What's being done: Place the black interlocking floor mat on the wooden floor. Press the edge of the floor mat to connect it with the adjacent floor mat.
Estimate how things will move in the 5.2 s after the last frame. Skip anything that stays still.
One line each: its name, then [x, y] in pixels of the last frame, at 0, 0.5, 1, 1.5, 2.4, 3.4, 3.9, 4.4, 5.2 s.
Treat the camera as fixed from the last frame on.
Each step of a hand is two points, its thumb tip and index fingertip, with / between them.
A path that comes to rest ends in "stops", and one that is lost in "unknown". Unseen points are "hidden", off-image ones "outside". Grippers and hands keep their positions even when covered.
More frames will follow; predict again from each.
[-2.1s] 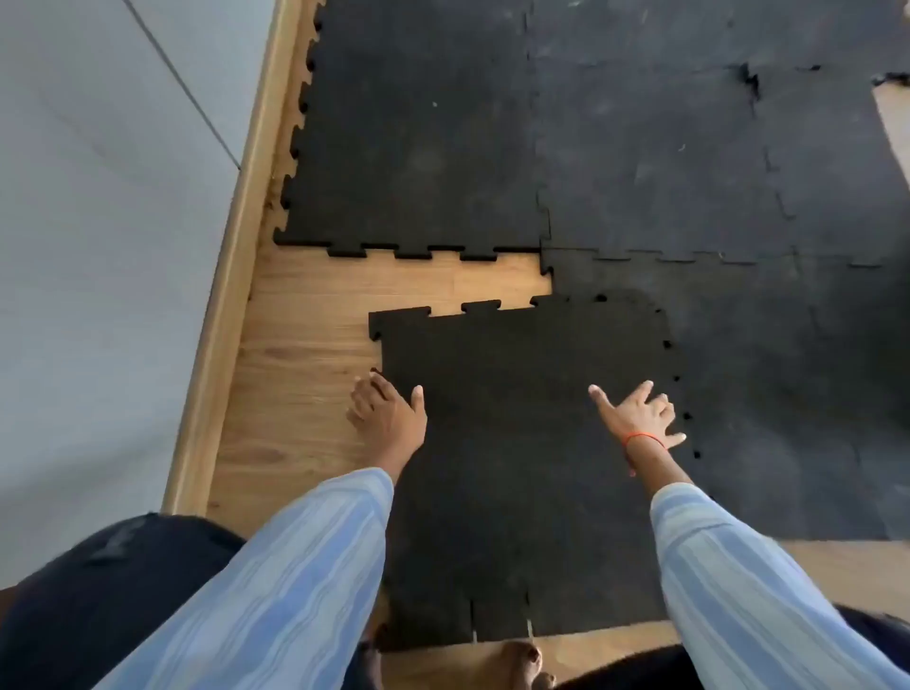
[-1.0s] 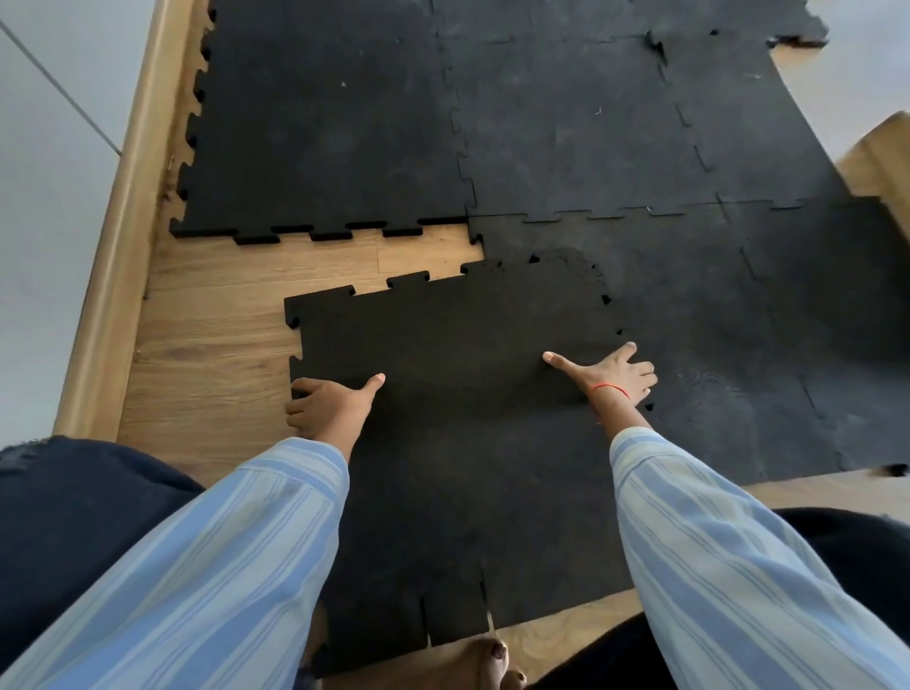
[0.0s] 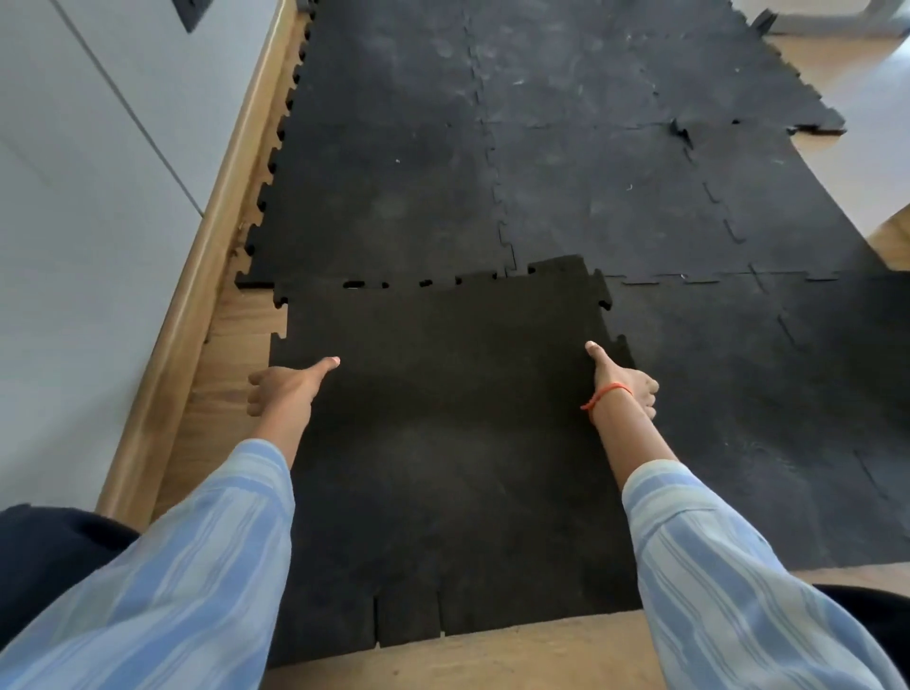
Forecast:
black interlocking floor mat: [448, 434] [384, 406] [373, 406] [371, 405] [386, 386] [382, 390] [380, 383] [376, 383] [364, 384]
left hand: [337, 358]/[267, 379] [287, 347]/[223, 345] [317, 442]/[288, 375] [334, 434]/[309, 365] [353, 347]/[304, 294] [330, 336]/[287, 273] [330, 338]/[274, 287] [326, 337]/[272, 288] [326, 333]/[263, 286]
right hand: [593, 342]/[642, 389] [499, 335]/[523, 346] [426, 457]/[417, 401] [415, 443]/[414, 372] [414, 348]/[442, 279] [444, 331]/[468, 269] [387, 328]/[426, 267] [376, 324]/[420, 270] [413, 298]/[488, 274]

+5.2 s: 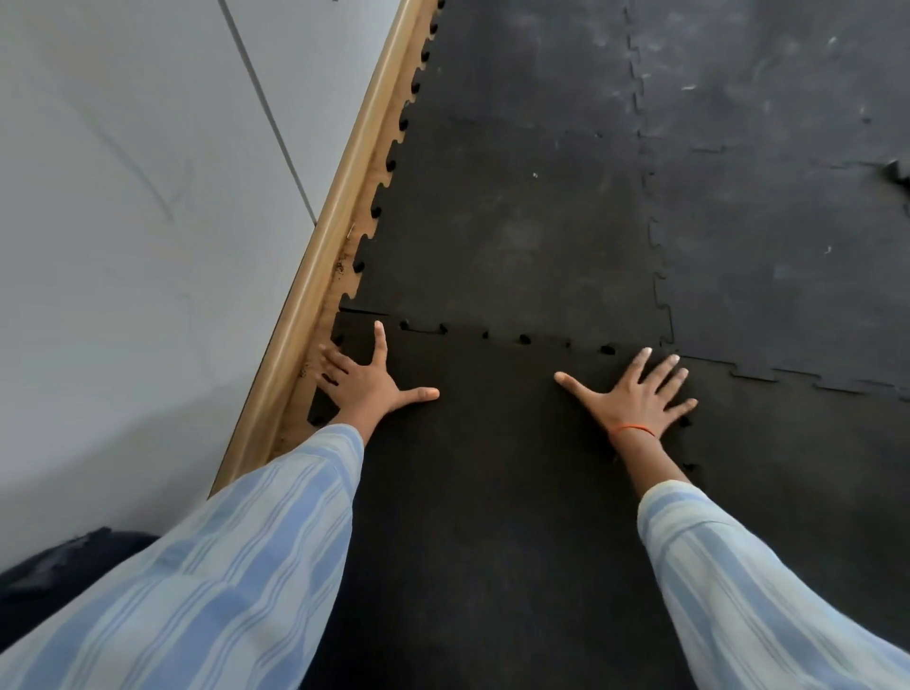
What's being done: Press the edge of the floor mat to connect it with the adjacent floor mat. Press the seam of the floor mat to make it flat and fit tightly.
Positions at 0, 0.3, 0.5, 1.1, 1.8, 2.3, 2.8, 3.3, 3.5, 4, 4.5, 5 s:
left hand: [437, 391]/[373, 320] [434, 392]/[374, 317] [432, 392]/[372, 315] [436, 391]/[399, 319] [432, 391]/[395, 317] [434, 390]/[398, 314] [478, 379]/[481, 336] [485, 377]/[484, 332] [521, 394]/[525, 342] [523, 392]/[533, 342] [599, 390]/[607, 349] [596, 392]/[607, 349]
right hand: [555, 374]/[645, 350] [578, 375]/[673, 356] [576, 377]/[671, 360] [463, 375]/[469, 334] [456, 374]/[473, 319] [448, 379]/[450, 335] [517, 383]/[526, 343] [519, 386]/[536, 338] [531, 385]/[551, 341] [550, 377]/[565, 338] [612, 387]/[641, 345] [609, 391]/[633, 353]

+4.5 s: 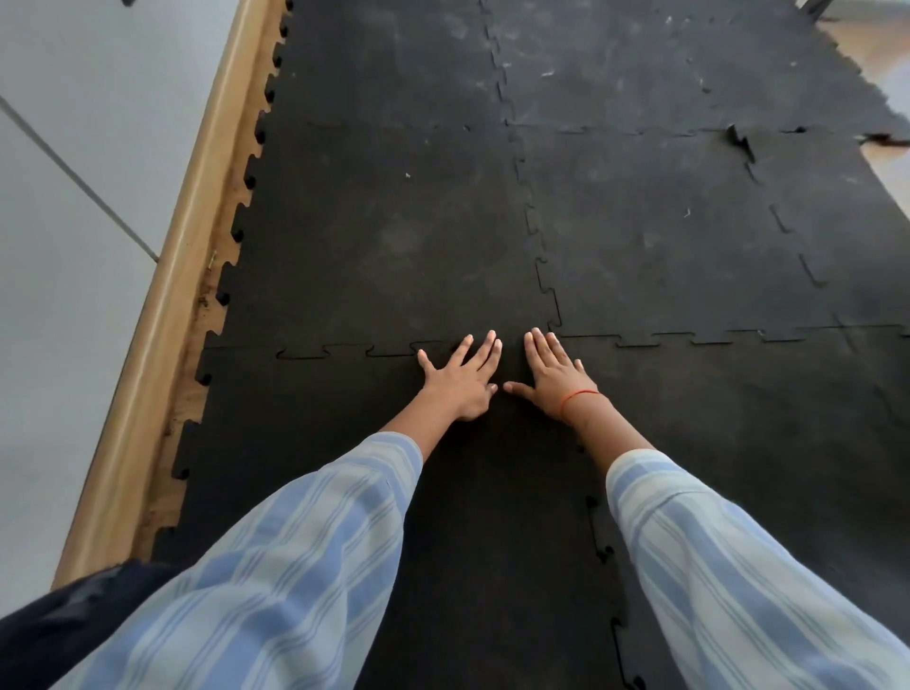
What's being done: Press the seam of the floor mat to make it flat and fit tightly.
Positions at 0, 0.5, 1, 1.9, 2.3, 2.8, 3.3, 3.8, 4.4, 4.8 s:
left hand: [494, 385]/[498, 342] [493, 387]/[499, 342] [514, 416]/[527, 377] [534, 417]/[546, 378] [559, 440]/[572, 399] [594, 505]/[576, 421] [593, 507]/[573, 421] [578, 492]/[574, 424] [538, 404]/[544, 363] [506, 384]/[497, 341]
right hand: [506, 380]/[530, 332] [506, 384]/[524, 341] [538, 418]/[569, 381] [563, 460]/[588, 423] [562, 484]/[603, 450] [624, 559]/[668, 533] [642, 641]/[668, 620] [563, 565]/[593, 524] [555, 432]/[570, 396] [525, 377]/[532, 341]

